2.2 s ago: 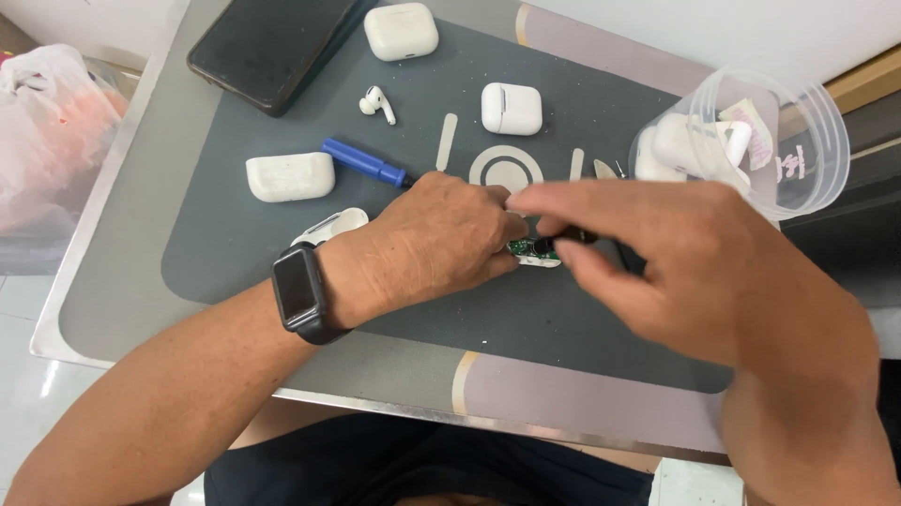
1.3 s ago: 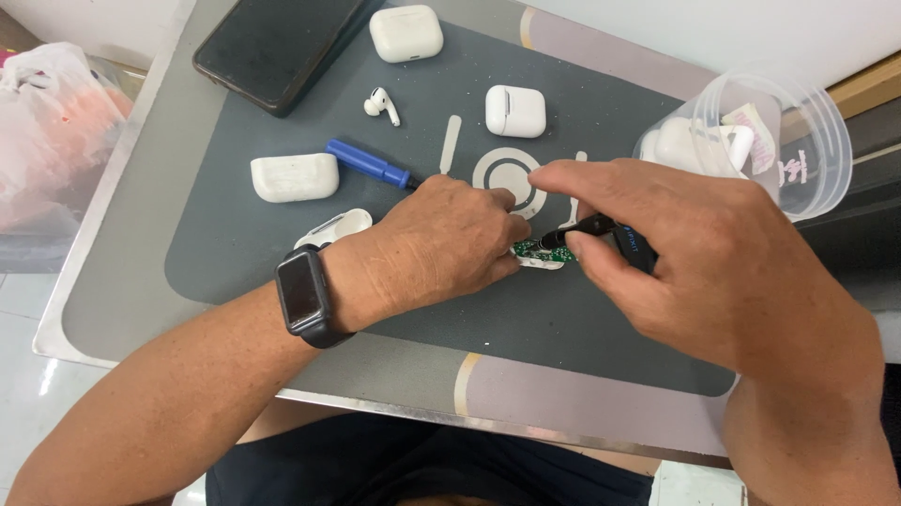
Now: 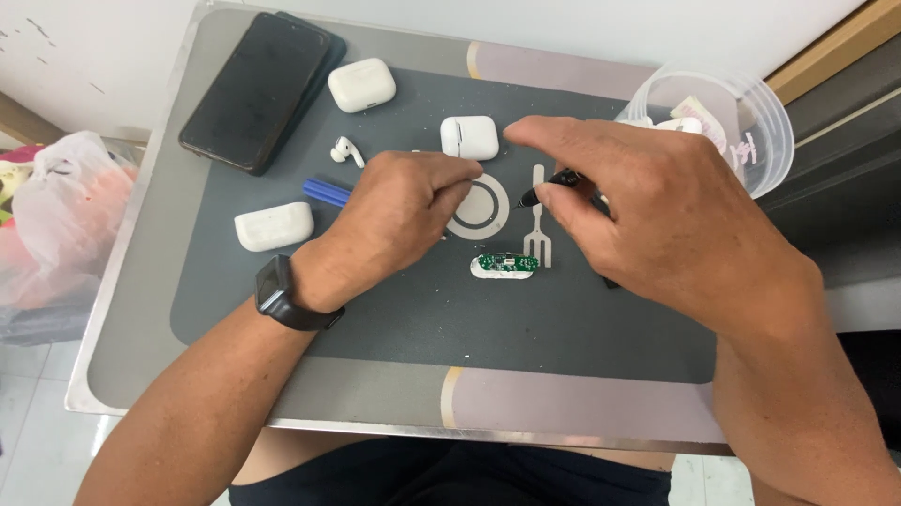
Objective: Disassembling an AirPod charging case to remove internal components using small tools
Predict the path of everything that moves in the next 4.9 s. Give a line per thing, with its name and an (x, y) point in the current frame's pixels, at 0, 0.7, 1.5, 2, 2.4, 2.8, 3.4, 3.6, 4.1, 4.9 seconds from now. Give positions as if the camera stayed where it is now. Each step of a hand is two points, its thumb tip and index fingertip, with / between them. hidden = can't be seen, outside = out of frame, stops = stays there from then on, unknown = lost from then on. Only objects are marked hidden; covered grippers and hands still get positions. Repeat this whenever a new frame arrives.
black precision screwdriver: (563, 180) (593, 183) (603, 192) (588, 198) (543, 200) hidden hidden hidden hidden hidden
white charging case insert with green circuit board: (504, 266) (508, 266) (502, 311) (502, 311) (499, 310) (519, 260) (504, 232) (518, 219) (519, 220) (502, 235)
left hand: (469, 179)/(474, 189) (492, 284)/(472, 270) (478, 246)/(450, 254) (501, 215)/(503, 220) (501, 322)/(513, 296) (524, 278)/(540, 238) (482, 195)/(508, 144) (523, 237)/(524, 179) (513, 249)/(523, 173) (493, 226)/(510, 195)
right hand: (555, 184)/(516, 138) (604, 173)/(609, 141) (594, 181)/(604, 154) (576, 191)/(576, 166) (554, 227)/(547, 225) (557, 223)/(524, 248) (534, 241)/(502, 223) (531, 237)/(509, 217) (525, 242)/(516, 213) (511, 260)/(505, 220)

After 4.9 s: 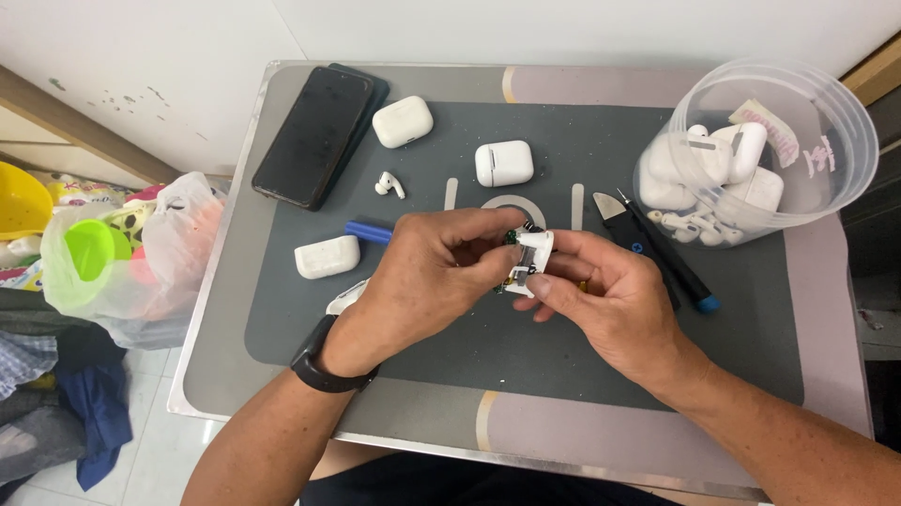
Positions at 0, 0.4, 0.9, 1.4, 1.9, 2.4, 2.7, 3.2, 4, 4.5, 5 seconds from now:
white charging case insert with green circuit board: (527, 260) (530, 259) (531, 275) (529, 270) (537, 265) (549, 265) (557, 271) (544, 257) (544, 259) (540, 279) (537, 295)
small gray metal bar: hidden hidden hidden hidden hidden (556, 267) (562, 273) (552, 259) (551, 257) (552, 274) (577, 262)
left hand: (511, 255)/(527, 224) (518, 250)/(533, 222) (511, 255)/(540, 220) (525, 281)/(548, 232) (526, 270)/(544, 210) (532, 276)/(553, 216) (534, 274)/(554, 220) (533, 270)/(540, 192) (530, 266)/(538, 197) (539, 284)/(561, 213) (541, 295)/(560, 231)
right hand: (532, 287)/(530, 245) (535, 278)/(535, 236) (549, 269)/(508, 271) (554, 260)/(516, 274) (558, 287)/(557, 250) (592, 279)/(576, 247) (600, 280)/(586, 252) (589, 242)/(560, 233) (607, 233)/(606, 217) (560, 291)/(554, 292) (554, 304)/(565, 323)

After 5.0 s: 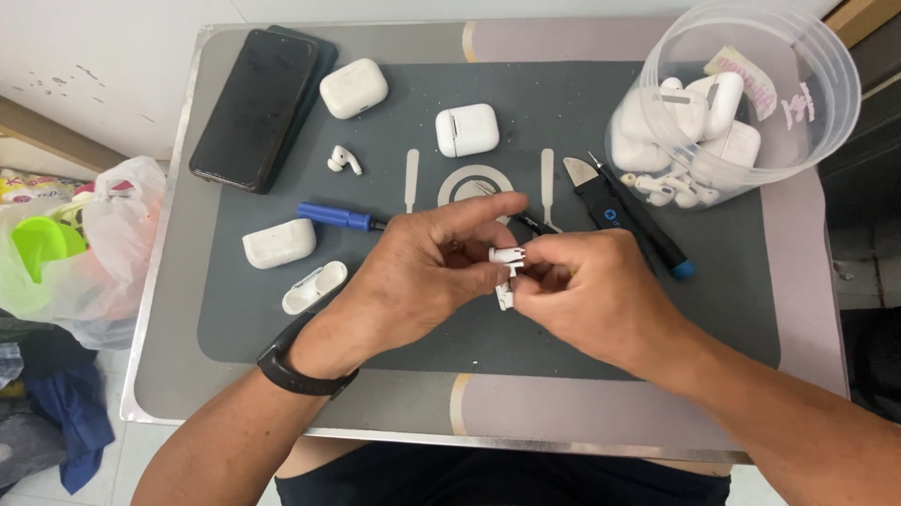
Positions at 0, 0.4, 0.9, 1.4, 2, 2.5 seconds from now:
white charging case insert with green circuit board: (507, 273) (488, 260) (503, 257) (507, 253) (511, 240) (497, 276)
small gray metal bar: (544, 236) (564, 226) hidden hidden (562, 289) (562, 289)
left hand: (509, 273)/(527, 202) (469, 260)/(504, 192) (468, 260)/(515, 207) (484, 253)/(511, 197) (476, 240)/(516, 180) (466, 291)/(519, 236)
right hand: (525, 281)/(537, 301) (581, 243)/(572, 248) (546, 223)/(518, 237) (534, 241)/(522, 204) (543, 236)/(531, 188) (547, 229)/(543, 184)

